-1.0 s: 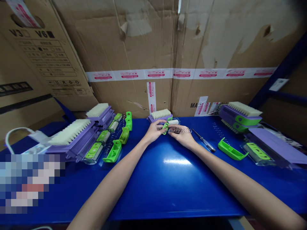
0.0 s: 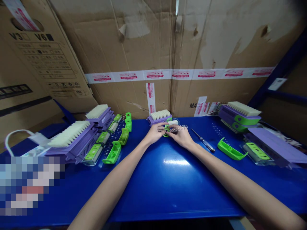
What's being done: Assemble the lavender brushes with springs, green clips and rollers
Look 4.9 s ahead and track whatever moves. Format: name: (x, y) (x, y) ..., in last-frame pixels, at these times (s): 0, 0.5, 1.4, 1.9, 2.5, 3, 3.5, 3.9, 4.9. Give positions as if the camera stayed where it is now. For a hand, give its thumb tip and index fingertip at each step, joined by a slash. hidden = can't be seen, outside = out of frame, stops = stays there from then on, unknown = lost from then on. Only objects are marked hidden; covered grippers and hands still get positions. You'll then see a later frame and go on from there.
lavender brush with white bristles: (160, 116) (160, 116) (160, 116) (160, 116) (160, 116) (160, 116) (158, 123) (157, 126) (157, 123)
green plastic clip: (166, 130) (166, 131) (167, 132) (168, 130) (172, 130) (183, 125) (191, 121) (191, 126) (180, 121)
metal coil spring: (177, 128) (176, 129) (173, 131) (176, 131) (168, 127) (181, 127) hidden hidden hidden
left hand: (167, 132)/(169, 124) (168, 130)/(168, 125) (170, 134)/(171, 125) (170, 138)/(170, 125) (174, 128)/(172, 123) (159, 126)/(155, 115) (166, 131)/(165, 122) (166, 135)/(159, 119) (168, 131)/(160, 113)
right hand: (167, 132)/(165, 129) (167, 133)/(165, 130) (169, 132)/(167, 130) (169, 133)/(168, 130) (172, 124)/(169, 126) (184, 119)/(180, 118) (191, 115)/(188, 116) (190, 118)/(188, 120) (191, 113)/(188, 113)

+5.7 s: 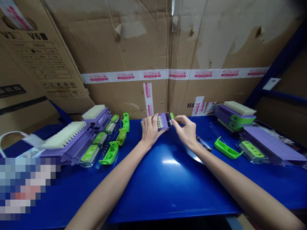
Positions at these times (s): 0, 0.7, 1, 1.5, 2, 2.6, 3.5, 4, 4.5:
green plastic clip: (172, 118) (170, 123) (163, 119) (159, 117) (161, 119) (161, 118) (164, 123) stops
white roller in green holder: (172, 122) (172, 122) (172, 122) (171, 126) (173, 127) (182, 125) hidden hidden (182, 119)
clear plastic cover: (172, 122) (172, 122) (172, 122) (171, 126) (173, 128) (182, 126) (180, 127) (182, 129) (187, 126)
left hand: (167, 128)/(158, 114) (168, 130)/(160, 116) (165, 126)/(154, 116) (163, 126)/(151, 116) (164, 127)/(153, 116) (164, 126)/(152, 116) (164, 130)/(159, 116) stops
right hand: (172, 120)/(173, 120) (173, 122)/(169, 124) (176, 125)/(175, 118) (173, 129)/(172, 122) (171, 129)/(171, 121) (181, 115)/(180, 120) (178, 121)/(181, 122) (180, 121)/(183, 123) (184, 109)/(184, 116)

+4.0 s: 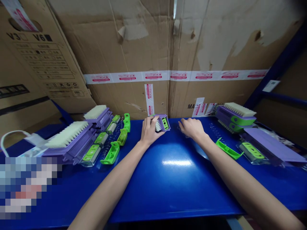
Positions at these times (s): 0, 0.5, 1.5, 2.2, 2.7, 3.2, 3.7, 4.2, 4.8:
white roller in green holder: hidden (184, 120) (172, 123) (171, 124) (170, 126) stops
clear plastic cover: (182, 130) (188, 127) stops
left hand: (164, 130)/(159, 116) (164, 130)/(159, 116) (161, 130)/(163, 118) (161, 130)/(164, 117) (162, 131)/(165, 119) stops
right hand: (180, 122)/(184, 124) (185, 110)/(185, 117) (172, 123)/(172, 117) (170, 123)/(176, 113) (170, 127)/(174, 113) (168, 126)/(168, 117) (170, 120)/(166, 121) (171, 121)/(168, 122) (171, 121)/(169, 122)

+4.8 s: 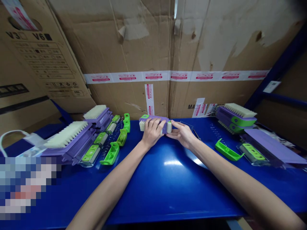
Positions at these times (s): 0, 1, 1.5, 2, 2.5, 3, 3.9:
lavender brush with white bristles: (153, 124) (150, 123) (153, 125) (154, 126) (155, 127) (154, 127) (163, 126)
white roller in green holder: (169, 127) (164, 121) (169, 126) (169, 128) (170, 129) (170, 129) (173, 127)
clear plastic cover: (189, 127) (183, 126) (175, 126) (175, 127) (172, 129) (171, 129) (175, 127)
left hand: (166, 132)/(165, 121) (159, 129)/(158, 115) (163, 130)/(165, 119) (165, 133)/(166, 121) (167, 135)/(167, 122) (167, 136)/(168, 122) (169, 134)/(161, 116)
right hand: (171, 121)/(169, 122) (183, 131)/(185, 118) (171, 127)/(178, 112) (172, 126)/(177, 113) (170, 126)/(176, 114) (169, 126)/(173, 115) (169, 128)/(172, 117)

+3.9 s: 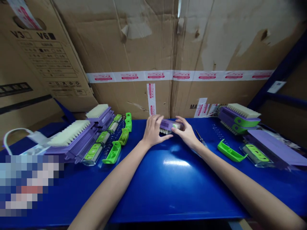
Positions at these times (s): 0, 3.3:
lavender brush with white bristles: (165, 126) (174, 128)
lavender brush with white bristles: (276, 149) (242, 123)
left hand: (171, 134)/(163, 116) (164, 125)/(163, 121)
right hand: (172, 128)/(174, 117) (225, 116)/(236, 107)

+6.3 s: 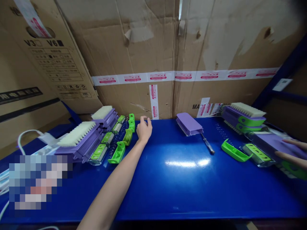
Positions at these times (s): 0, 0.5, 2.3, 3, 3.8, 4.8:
lavender brush with white bristles: (189, 124) (189, 124) (164, 117) stops
green plastic clip: (236, 152) (236, 152) hidden (182, 136) (178, 131) (173, 131)
green roller in clear case: (259, 155) (259, 155) (259, 155) (259, 155) (259, 155) (242, 151)
left hand: (148, 119)/(148, 118) (151, 119)/(150, 118) (161, 126)/(160, 118) (173, 137)/(172, 126) (173, 137)/(174, 131) (172, 135)/(170, 131)

